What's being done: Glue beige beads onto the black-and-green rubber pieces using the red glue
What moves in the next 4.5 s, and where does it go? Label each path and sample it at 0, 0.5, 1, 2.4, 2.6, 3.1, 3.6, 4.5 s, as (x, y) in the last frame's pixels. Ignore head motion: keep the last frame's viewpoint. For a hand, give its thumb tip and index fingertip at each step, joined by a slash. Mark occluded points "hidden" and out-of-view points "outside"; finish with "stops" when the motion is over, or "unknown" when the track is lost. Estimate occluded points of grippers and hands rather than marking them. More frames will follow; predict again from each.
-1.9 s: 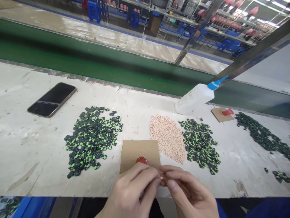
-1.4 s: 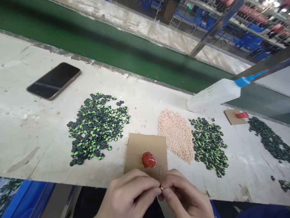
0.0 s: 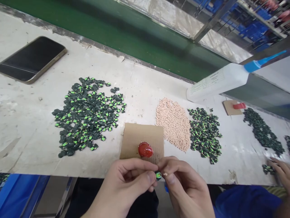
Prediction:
black-and-green rubber piece: (159, 176) (157, 181) (168, 157) hidden hidden hidden hidden hidden
black-and-green rubber piece: hidden hidden hidden (128, 125) hidden hidden hidden (132, 160)
beige bead: hidden hidden hidden hidden (193, 153) (174, 168) (161, 181) (152, 157)
left hand: (154, 174)/(157, 174) (160, 181)/(158, 183) (143, 151)/(143, 140) (136, 125)/(130, 125) (156, 154)/(174, 158) (170, 166)/(179, 179) (159, 180)/(164, 188) (133, 163)/(134, 159)
right hand: (164, 171)/(165, 177) (158, 178)/(158, 186) (172, 160)/(169, 159) (183, 123)/(178, 124) (197, 153)/(187, 154) (172, 169)/(173, 168) (160, 178)/(160, 186) (159, 159)/(152, 161)

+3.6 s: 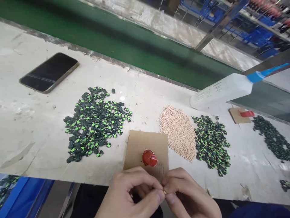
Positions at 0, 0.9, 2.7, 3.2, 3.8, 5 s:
beige bead: (165, 192) (156, 167) hidden hidden hidden hidden
left hand: (163, 191)/(168, 200) (137, 172)/(138, 169) (114, 108)/(114, 99) (115, 98)/(116, 97) (126, 119)/(124, 127) (162, 173)/(160, 181)
right hand: (164, 189)/(163, 197) (163, 170)/(156, 171) (200, 150)/(197, 149) (171, 126)/(164, 126) (157, 121)/(153, 128) (164, 171)/(160, 177)

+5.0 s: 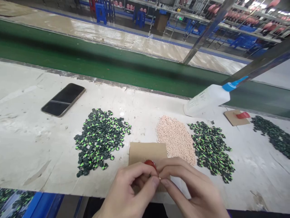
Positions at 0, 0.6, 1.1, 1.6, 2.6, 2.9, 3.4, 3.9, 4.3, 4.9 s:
black-and-green rubber piece: hidden (141, 182) (133, 172) (159, 184) (162, 194) hidden hidden hidden hidden hidden
beige bead: (160, 178) (164, 176) (157, 175) (171, 186) hidden hidden hidden hidden hidden hidden
left hand: (160, 178)/(158, 186) (146, 184)/(149, 183) (132, 174)/(137, 172) (160, 186)/(158, 183) (168, 198)/(157, 194) (147, 159)/(149, 154) (127, 126)/(131, 133) (131, 131)/(134, 129) (129, 151)/(133, 150) (130, 152)/(135, 150)
right hand: (162, 176)/(158, 181) (167, 177)/(163, 181) (163, 174)/(156, 176) (170, 184)/(170, 188) (162, 190)/(161, 199) unknown

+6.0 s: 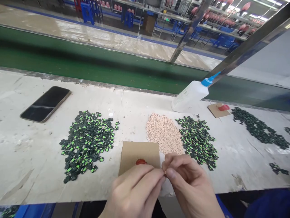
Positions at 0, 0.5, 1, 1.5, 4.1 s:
beige bead: (165, 176) (155, 185) (151, 176) (148, 173) hidden
left hand: (154, 175)/(164, 177) (151, 186)/(158, 197) unknown
right hand: (165, 169)/(173, 170) (154, 185)/(153, 189) (155, 177)/(151, 181) (154, 174)/(148, 178) unknown

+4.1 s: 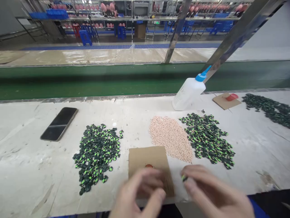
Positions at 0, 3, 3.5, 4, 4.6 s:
black-and-green rubber piece: hidden hidden (134, 193) (153, 192) (159, 198)
beige bead: hidden (157, 179) (157, 178) (164, 189) (161, 197)

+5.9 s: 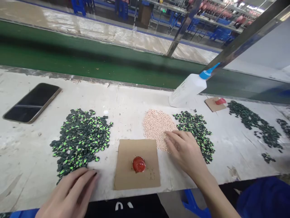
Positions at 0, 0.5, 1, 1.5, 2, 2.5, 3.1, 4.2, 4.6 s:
black-and-green rubber piece: hidden hidden hidden hidden hidden hidden (113, 170) (148, 187) (147, 182)
beige bead: hidden hidden (174, 164) (166, 168) (157, 173) (154, 186) (147, 171) hidden hidden
right hand: (168, 139)/(164, 136) (171, 137)/(169, 137) (175, 164)/(172, 161) (163, 171)/(163, 166) (156, 173)/(156, 175) (155, 180)/(153, 187) (151, 172)/(146, 174) (148, 181)/(149, 189) (149, 181)/(147, 182)

